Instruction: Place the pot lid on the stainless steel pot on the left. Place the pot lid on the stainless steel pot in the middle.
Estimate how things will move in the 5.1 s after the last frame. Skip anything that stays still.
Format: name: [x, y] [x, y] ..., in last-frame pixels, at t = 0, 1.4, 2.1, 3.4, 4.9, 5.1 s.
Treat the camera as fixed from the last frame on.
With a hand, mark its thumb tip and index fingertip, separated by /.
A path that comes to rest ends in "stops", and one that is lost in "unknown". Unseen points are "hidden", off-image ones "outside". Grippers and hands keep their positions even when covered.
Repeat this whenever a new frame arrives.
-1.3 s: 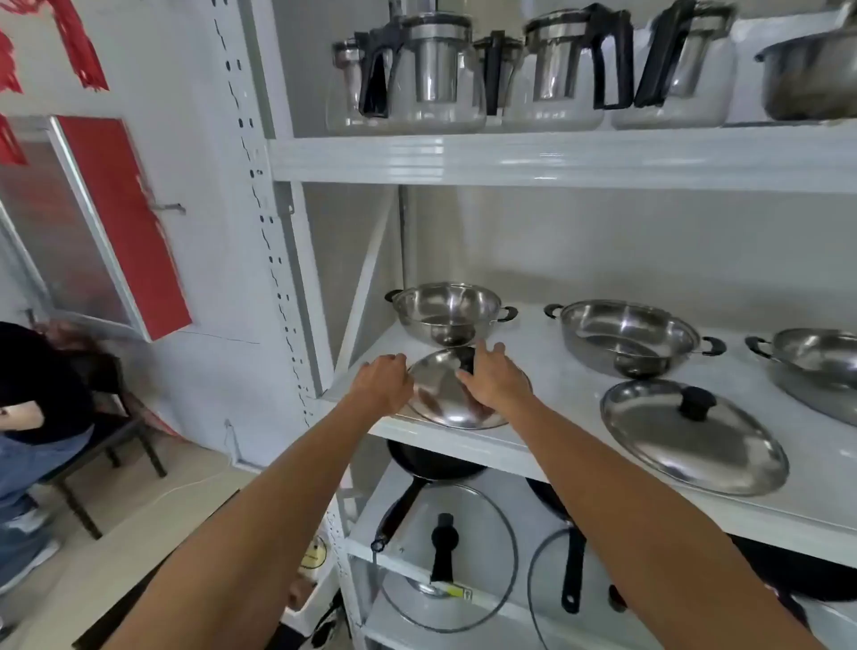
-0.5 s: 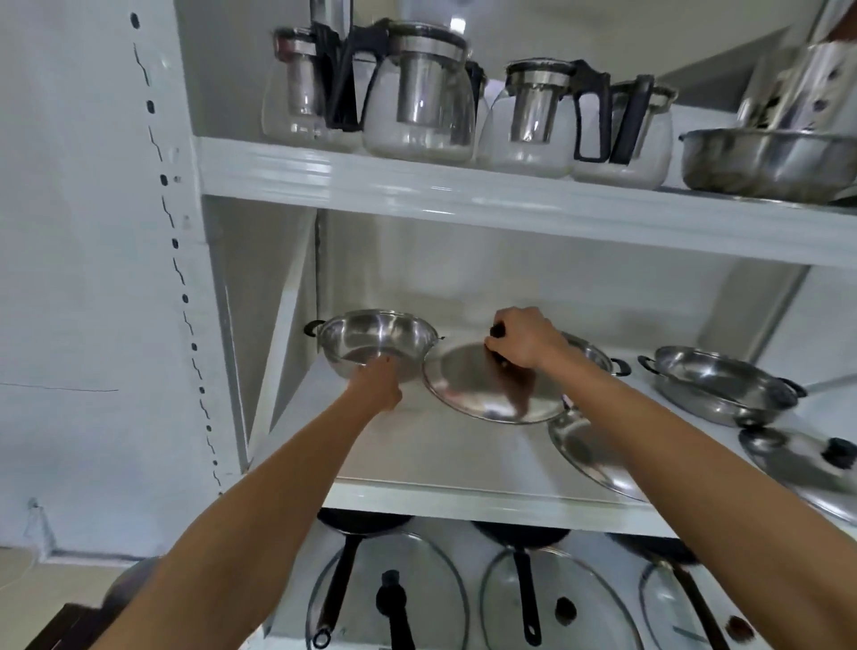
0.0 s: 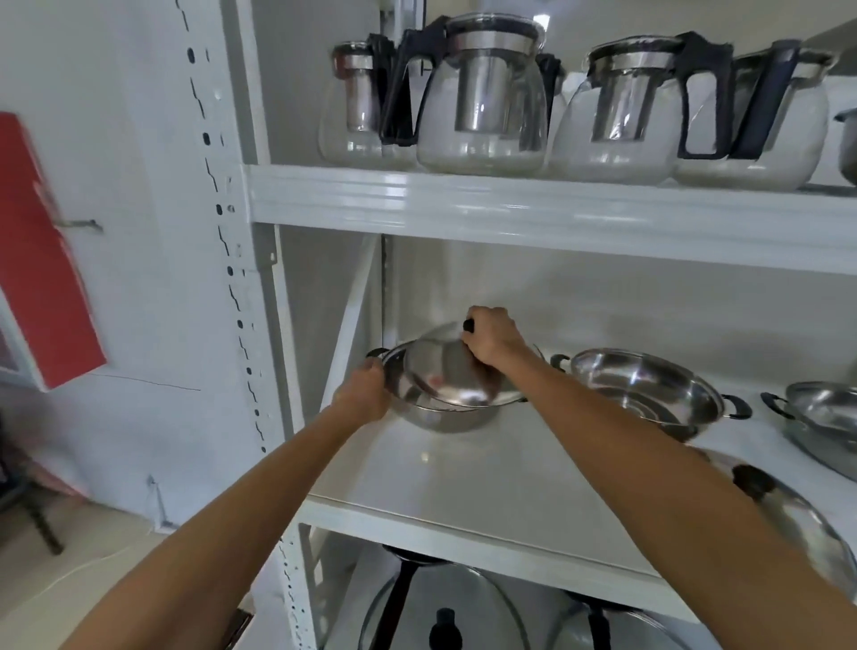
stainless steel lid with black knob: [466, 369] [451, 384] [431, 374] stops
stainless steel lid with black knob: [777, 516] [777, 516] [761, 527] [680, 419] [665, 421] [665, 421]
two-handled stainless steel pot: [645, 391] [645, 391] [645, 391] [666, 442] [653, 445] [653, 445]
left hand: [378, 394]/[383, 365] [429, 369]/[429, 348] [665, 433]/[661, 422] [583, 427]/[590, 393] [592, 429]/[594, 407] [595, 432]/[596, 413]
right hand: [466, 330]/[471, 329] [461, 363]/[475, 349] [723, 456]/[749, 473] [670, 385]/[677, 382] [673, 387]/[674, 389] [677, 393]/[691, 381]

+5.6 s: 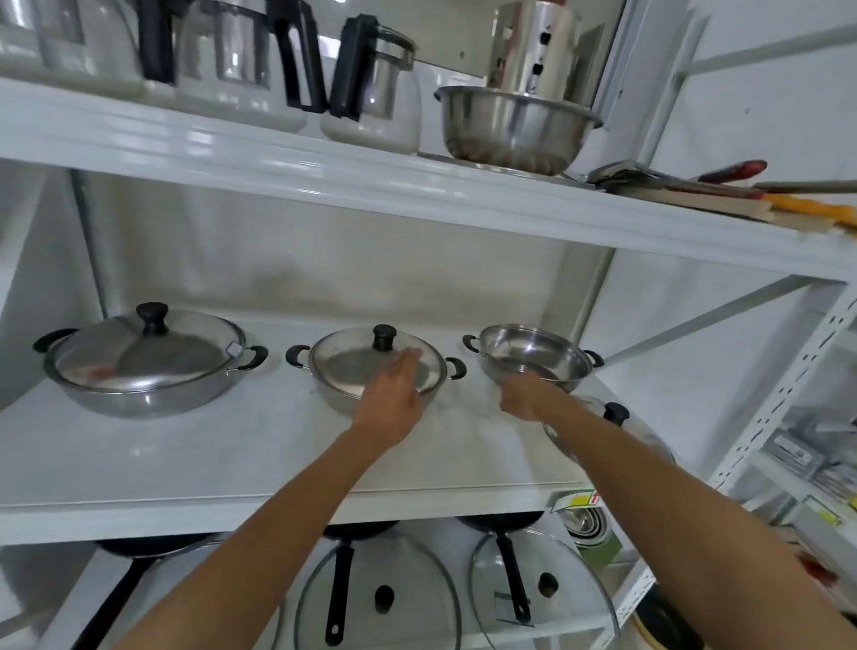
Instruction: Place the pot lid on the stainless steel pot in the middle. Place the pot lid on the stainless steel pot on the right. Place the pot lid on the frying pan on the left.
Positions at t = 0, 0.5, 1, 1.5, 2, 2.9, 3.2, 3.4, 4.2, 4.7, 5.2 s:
stainless steel lid with black knob: [619, 432] [640, 441] [679, 417] [575, 362] [554, 363] [562, 375] [566, 374] [563, 374] [555, 363] stops
two-handled stainless steel pot: [532, 358] [532, 358] [532, 356] [530, 387] [536, 386] [557, 393] [563, 393] [562, 393] [557, 385] stops
left hand: [408, 391]/[418, 352] [504, 406]/[519, 368] [521, 392]/[534, 373] [507, 398]/[517, 385] [518, 393]/[508, 401] [545, 392]/[534, 398] [548, 390]/[544, 396] [545, 393]/[541, 392] [483, 486]/[496, 474] outside/[288, 628] outside/[73, 641]
right hand: [509, 402]/[506, 392] [606, 404]/[620, 407] [641, 382]/[661, 382] [557, 336]/[573, 332] [544, 339]/[549, 339] [572, 348]/[576, 352] [573, 347]/[569, 344] [574, 345]/[569, 337] [556, 495]/[545, 471] [413, 644]/[397, 613] outside/[223, 605]

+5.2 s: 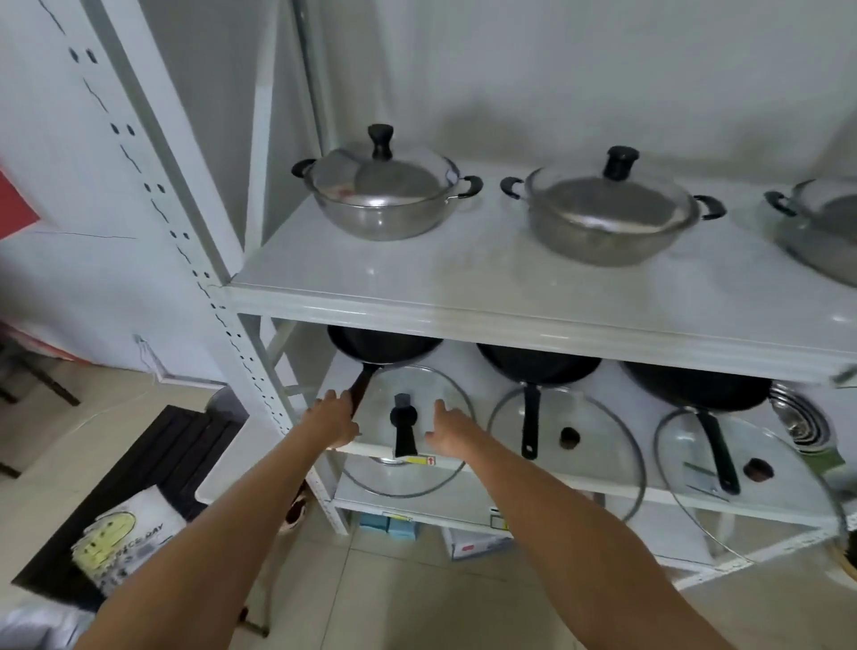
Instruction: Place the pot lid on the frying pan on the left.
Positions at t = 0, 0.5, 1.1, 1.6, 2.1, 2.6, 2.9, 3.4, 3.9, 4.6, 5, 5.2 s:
glass lid with black handle: [404, 430] [401, 428] [419, 439] [421, 391] [413, 375] [400, 376] [393, 373] [395, 377] stops
black frying pan with brown handle: [383, 344] [374, 349] [372, 347] [376, 361] [385, 378] [392, 382] [391, 377] [393, 381] [398, 384] stops
left hand: [352, 427]/[345, 403] [355, 421]/[356, 383] [343, 420]/[350, 386] [350, 480]/[353, 431] [357, 533]/[361, 470] [366, 502]/[366, 454] [370, 496]/[370, 453] [375, 499]/[373, 454] [372, 497]/[368, 454] [375, 495]/[371, 456] stops
right hand: [429, 434]/[441, 406] [403, 436]/[417, 420] [424, 440]/[439, 425] [425, 379]/[440, 374] [414, 363]/[426, 358] [397, 369]/[408, 370] [392, 368]/[401, 371] [392, 371]/[400, 372] [395, 376]/[402, 370] [397, 373]/[404, 376] [392, 372]/[407, 374] [385, 377]/[409, 357]

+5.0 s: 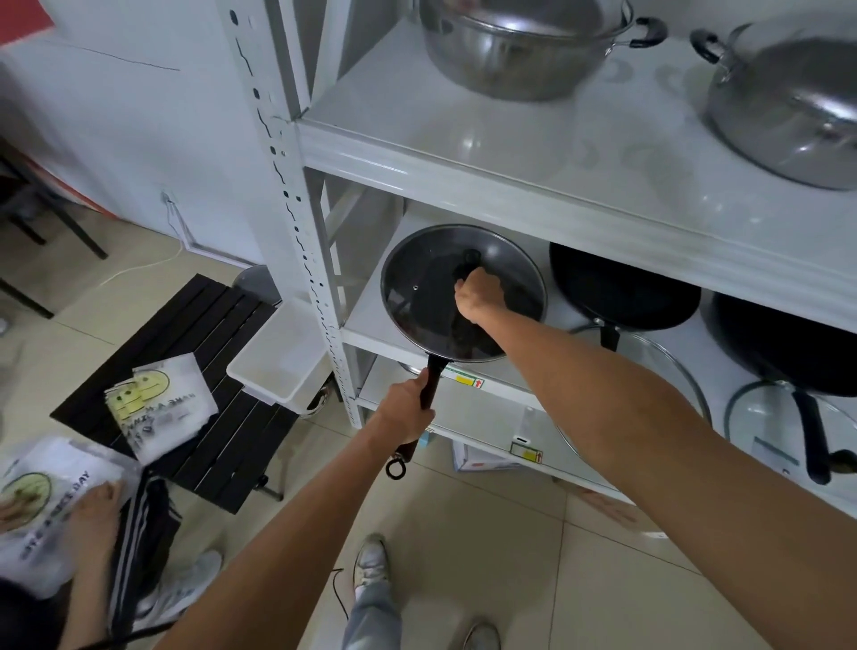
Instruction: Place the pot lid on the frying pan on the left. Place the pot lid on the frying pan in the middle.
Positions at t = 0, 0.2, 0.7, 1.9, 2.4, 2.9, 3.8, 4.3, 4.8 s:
glass lid with brown knob: [643, 389] [643, 389] [643, 389] [675, 474] [718, 408] [656, 366] [636, 327] stops
black frying pan with black handle: [624, 290] [624, 290] [624, 290] [649, 298] [667, 342] [674, 341] [657, 337] [659, 339] [668, 345]
left hand: [429, 411]/[426, 367] [429, 413]/[427, 369] [520, 378]/[505, 359] [590, 371]/[577, 385] [635, 455]/[625, 475] [630, 454]/[617, 452] [618, 449]/[598, 440] [614, 449]/[595, 438] [623, 448]/[611, 419]
right hand: [460, 280]/[474, 285] [453, 283]/[480, 267] [634, 337]/[642, 320] [691, 443]/[698, 433] [742, 373]/[753, 359] [659, 335]/[672, 318] [638, 303]/[652, 291] [647, 336]/[682, 312] outside

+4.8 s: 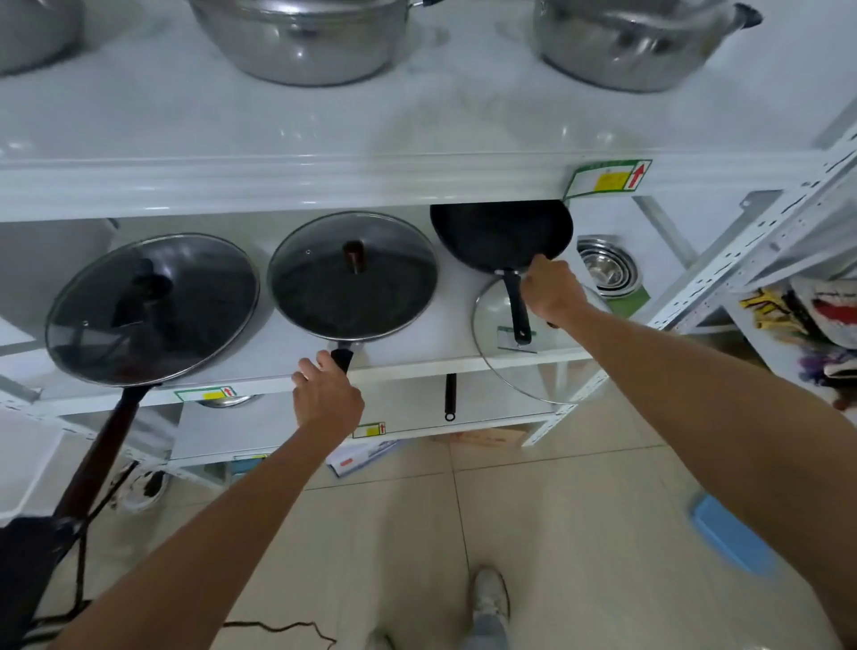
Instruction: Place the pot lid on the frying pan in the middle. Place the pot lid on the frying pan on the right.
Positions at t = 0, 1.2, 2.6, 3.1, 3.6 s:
glass lid with brown knob and label: [542, 335] [572, 333] [548, 253] [539, 254] [539, 252]
black frying pan with black handle: [354, 280] [378, 277] stops
black frying pan with black handle: [502, 235] [515, 234] [539, 253] [549, 253] [546, 253]
left hand: [347, 393]/[328, 371] [479, 296]/[462, 304] [551, 365]/[535, 358] [556, 370]/[550, 369] [582, 382]/[561, 382]
right hand: [531, 279]/[538, 276] [558, 317]/[562, 312] [527, 227]/[533, 232] [519, 226]/[524, 225] [521, 233]/[541, 218]

